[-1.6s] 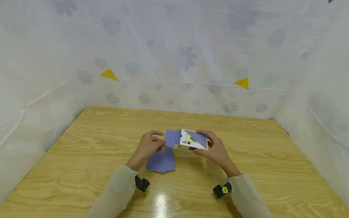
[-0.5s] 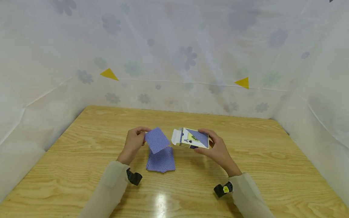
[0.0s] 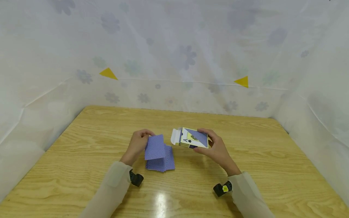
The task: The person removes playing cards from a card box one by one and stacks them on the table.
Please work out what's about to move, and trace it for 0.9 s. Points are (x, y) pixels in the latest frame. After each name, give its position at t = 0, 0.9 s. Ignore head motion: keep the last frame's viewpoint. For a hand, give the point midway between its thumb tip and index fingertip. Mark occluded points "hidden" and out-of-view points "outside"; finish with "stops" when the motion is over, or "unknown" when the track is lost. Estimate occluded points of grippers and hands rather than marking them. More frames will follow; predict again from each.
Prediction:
blue-backed playing card: (155, 147) (157, 155)

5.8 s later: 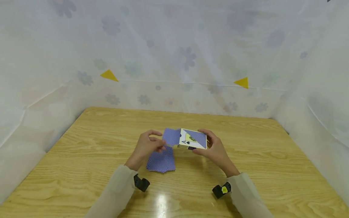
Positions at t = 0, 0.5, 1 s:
blue-backed playing card: (171, 137) (170, 135) (163, 130)
left hand: (166, 139) (162, 135) (153, 131)

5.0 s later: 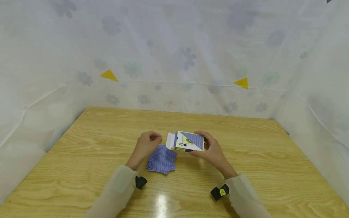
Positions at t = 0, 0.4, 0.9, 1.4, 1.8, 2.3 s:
blue-backed playing card: hidden hidden (169, 143) (170, 141) (171, 139) (169, 134)
left hand: (163, 138) (170, 142) (169, 143) (167, 141) (165, 139) (158, 134)

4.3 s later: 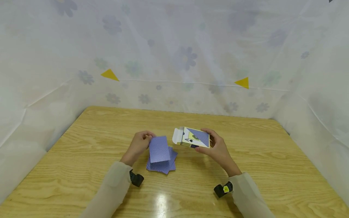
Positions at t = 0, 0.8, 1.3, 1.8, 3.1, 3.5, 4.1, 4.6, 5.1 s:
playing card box: (196, 137) (195, 138) (195, 138) (195, 138) (187, 145) (187, 144) (193, 139) (194, 138) (196, 136)
blue-backed playing card: (159, 149) (158, 157) (158, 157) (161, 161) stops
blue-backed playing card: hidden hidden hidden hidden (171, 143) (170, 142) (174, 137) (173, 136) (168, 131)
left hand: (155, 137) (155, 142) (153, 142) (152, 142) (172, 144) (173, 145) (171, 141) (168, 139) (157, 133)
right hand: (200, 139) (199, 139) (199, 139) (199, 139) (191, 145) (191, 145) (197, 140) (198, 140) (201, 138)

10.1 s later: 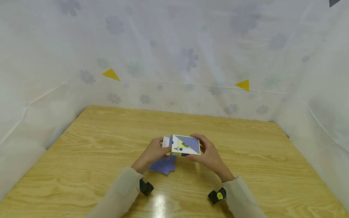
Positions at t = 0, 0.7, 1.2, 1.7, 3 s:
playing card box: (185, 145) (186, 145) (188, 143) (190, 142) (195, 138)
blue-backed playing card: hidden (170, 143) (171, 139) (169, 141) (162, 131)
left hand: (174, 145) (173, 145) (174, 141) (170, 141) (151, 130)
right hand: (190, 145) (190, 146) (191, 145) (193, 144) (199, 140)

